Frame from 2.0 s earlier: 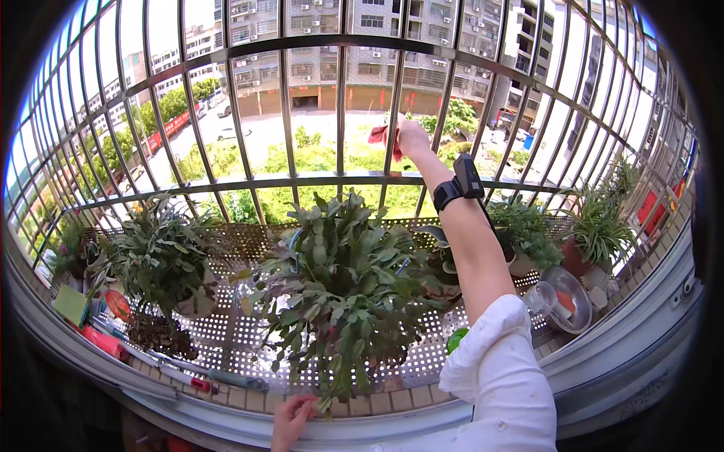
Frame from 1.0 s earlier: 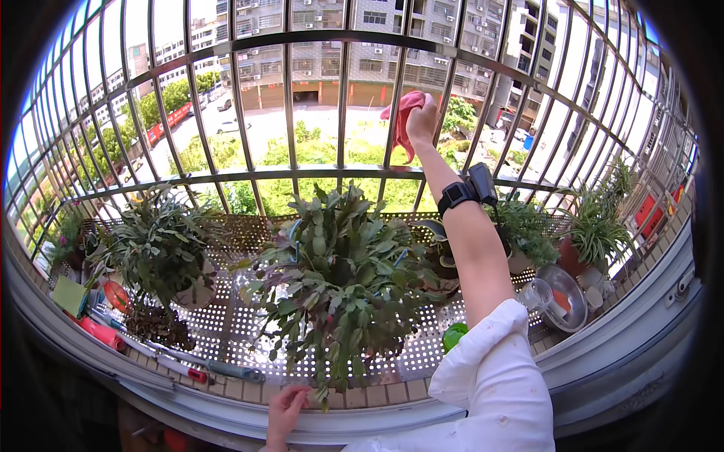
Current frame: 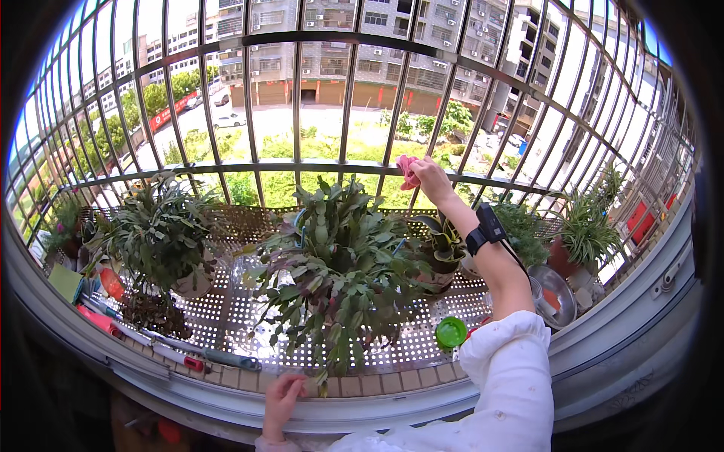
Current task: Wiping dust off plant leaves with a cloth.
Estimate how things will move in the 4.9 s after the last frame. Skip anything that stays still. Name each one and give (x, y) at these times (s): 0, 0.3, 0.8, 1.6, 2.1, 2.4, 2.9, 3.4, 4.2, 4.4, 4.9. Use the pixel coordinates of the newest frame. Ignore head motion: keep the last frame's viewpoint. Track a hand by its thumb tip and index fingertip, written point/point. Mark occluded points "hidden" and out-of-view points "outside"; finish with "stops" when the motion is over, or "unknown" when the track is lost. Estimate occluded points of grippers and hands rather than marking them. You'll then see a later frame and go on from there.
pink cloth: (408, 171) (456, 190) (432, 174) (469, 168) (467, 169) (490, 176) (489, 91) (453, 177) (382, 155) (356, 159) (371, 165)
right hand: (415, 174)/(413, 170) (461, 189)/(462, 186) (438, 176)/(432, 159) (476, 174)/(479, 165) (470, 171)/(472, 171) (492, 176)/(492, 178) (493, 103)/(494, 89) (457, 170)/(452, 171) (398, 157)/(385, 150) (369, 155)/(355, 144) (377, 170)/(377, 173)

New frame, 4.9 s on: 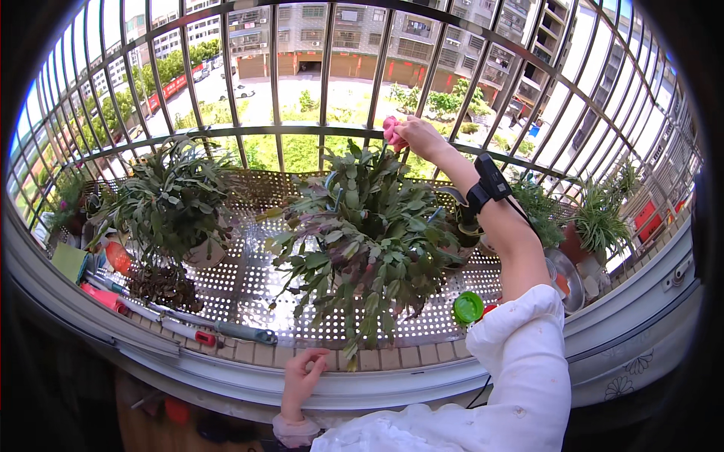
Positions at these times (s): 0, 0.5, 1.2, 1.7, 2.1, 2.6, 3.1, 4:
pink cloth: (394, 132) (330, 127) (443, 92) (461, 266) (480, 269) (409, 247) (368, 294) (392, 288)
left hand: (322, 359)/(325, 353) (322, 357)/(325, 350) (324, 355)/(328, 348) (318, 355)/(312, 339) (314, 315)/(321, 301) (347, 268)/(361, 274) (327, 259)/(373, 262) (347, 264)/(395, 259)
right hand: (399, 138)/(399, 141) (345, 121)/(328, 116) (457, 88)/(442, 82) (466, 256)/(463, 248) (478, 274)/(487, 267) (412, 258)/(419, 231) (371, 316)/(370, 286) (392, 301)/(393, 278)

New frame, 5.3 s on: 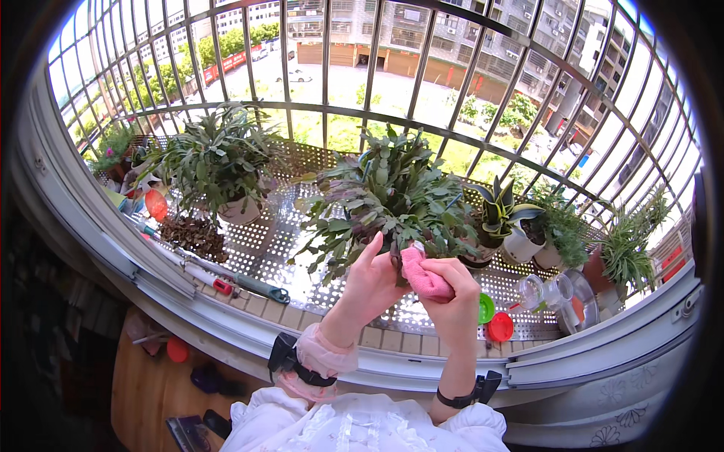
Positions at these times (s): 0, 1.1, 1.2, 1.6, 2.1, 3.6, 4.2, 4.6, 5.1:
pink cloth: (424, 275) (361, 233) (350, 245) (434, 199) (333, 227) (383, 292) (383, 302) (400, 294) (428, 285)
left hand: (376, 236)/(419, 244) (323, 226)/(358, 223) (322, 227)/(358, 221) (313, 219)/(349, 211) (315, 216)/(350, 205) unknown
right hand: (424, 289)/(428, 265) (366, 257)/(368, 225) (357, 269)/(358, 235) (416, 214)/(428, 190) (337, 242)/(341, 216) (380, 298)/(385, 290) (389, 300)/(391, 295) (408, 283)/(411, 282) (421, 275)/(425, 274)

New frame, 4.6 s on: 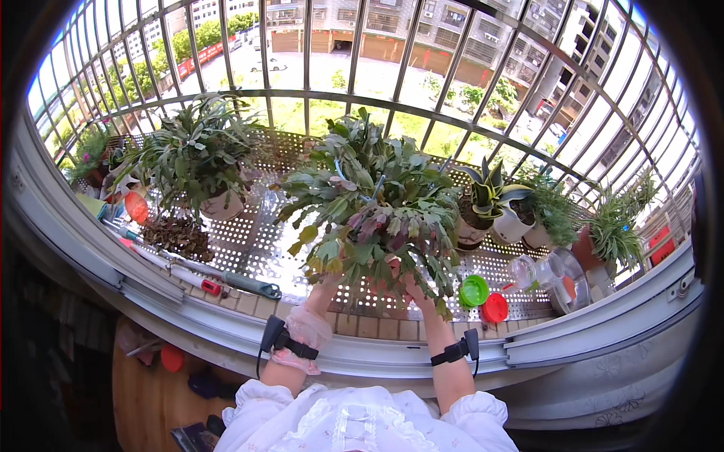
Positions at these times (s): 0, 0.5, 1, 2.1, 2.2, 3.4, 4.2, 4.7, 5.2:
pink cloth: (390, 280) (418, 269) (414, 275) (401, 229) (403, 228) (425, 238) (433, 249) (397, 286) (408, 261)
right hand: (398, 269)/(401, 267) (410, 259)/(413, 258) (412, 270)/(411, 263) (409, 234)/(404, 219) (409, 234)/(406, 219) (431, 245)/(430, 225) (438, 263)/(429, 243) (408, 300)/(400, 284) (414, 272)/(411, 248)

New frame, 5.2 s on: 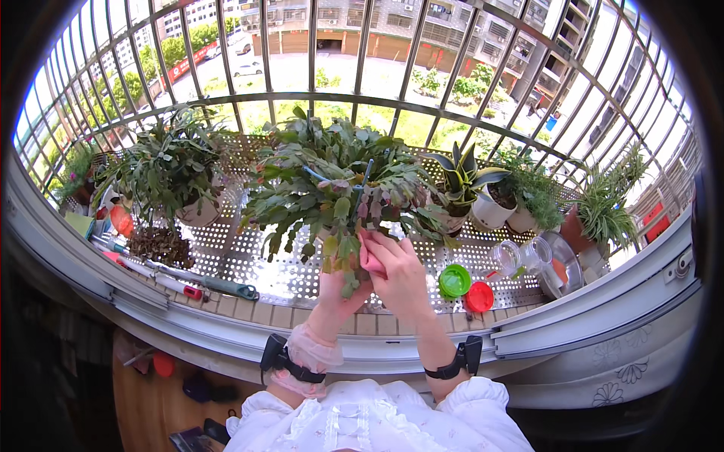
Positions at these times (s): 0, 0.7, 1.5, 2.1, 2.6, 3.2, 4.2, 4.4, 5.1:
pink cloth: (370, 254) (403, 266) (416, 241) (392, 276) (379, 248) (428, 263) (388, 226) stops
left hand: (342, 251)/(359, 241) (347, 263)/(359, 252) (346, 256)/(366, 247) (354, 266)/(360, 252) (366, 271)/(371, 249) (349, 259)/(370, 248) (364, 249)/(380, 237) (359, 243)/(373, 232) (392, 250)/(395, 242)
right hand: (377, 265)/(370, 240) (396, 277)/(395, 255) (417, 251)/(417, 229) (404, 286)/(394, 269) (391, 266)/(382, 240) (433, 273)/(428, 254) (403, 234)/(385, 214) (406, 236)/(391, 221) (404, 230)/(394, 221)

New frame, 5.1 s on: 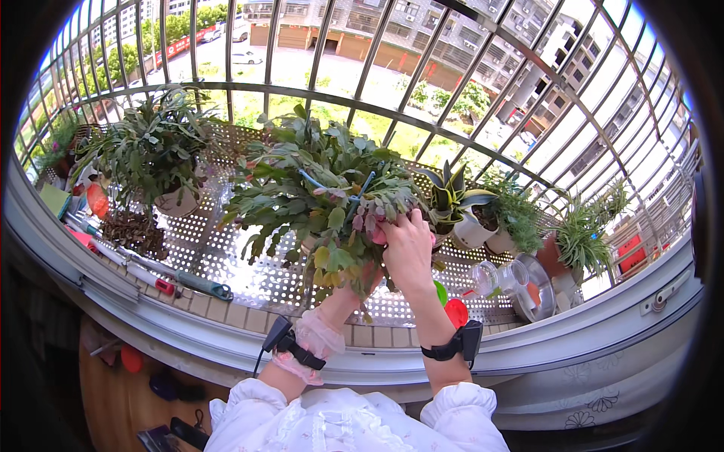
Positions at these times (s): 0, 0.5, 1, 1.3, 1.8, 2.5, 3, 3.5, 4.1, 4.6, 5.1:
pink cloth: (381, 233) (386, 229) (418, 249) (393, 243) (401, 237) (409, 231) (414, 234) (386, 256) (368, 255) (362, 258) (366, 268)
right hand: (394, 244)/(386, 234) (399, 234)/(391, 218) (430, 261)/(424, 247) (405, 260)/(394, 237) (415, 253)/(405, 228) (419, 248)/(412, 227) (426, 245)/(417, 231) (398, 272)/(392, 242) (382, 272)/(376, 244) (374, 271)/(367, 247) (376, 273)/(372, 256)

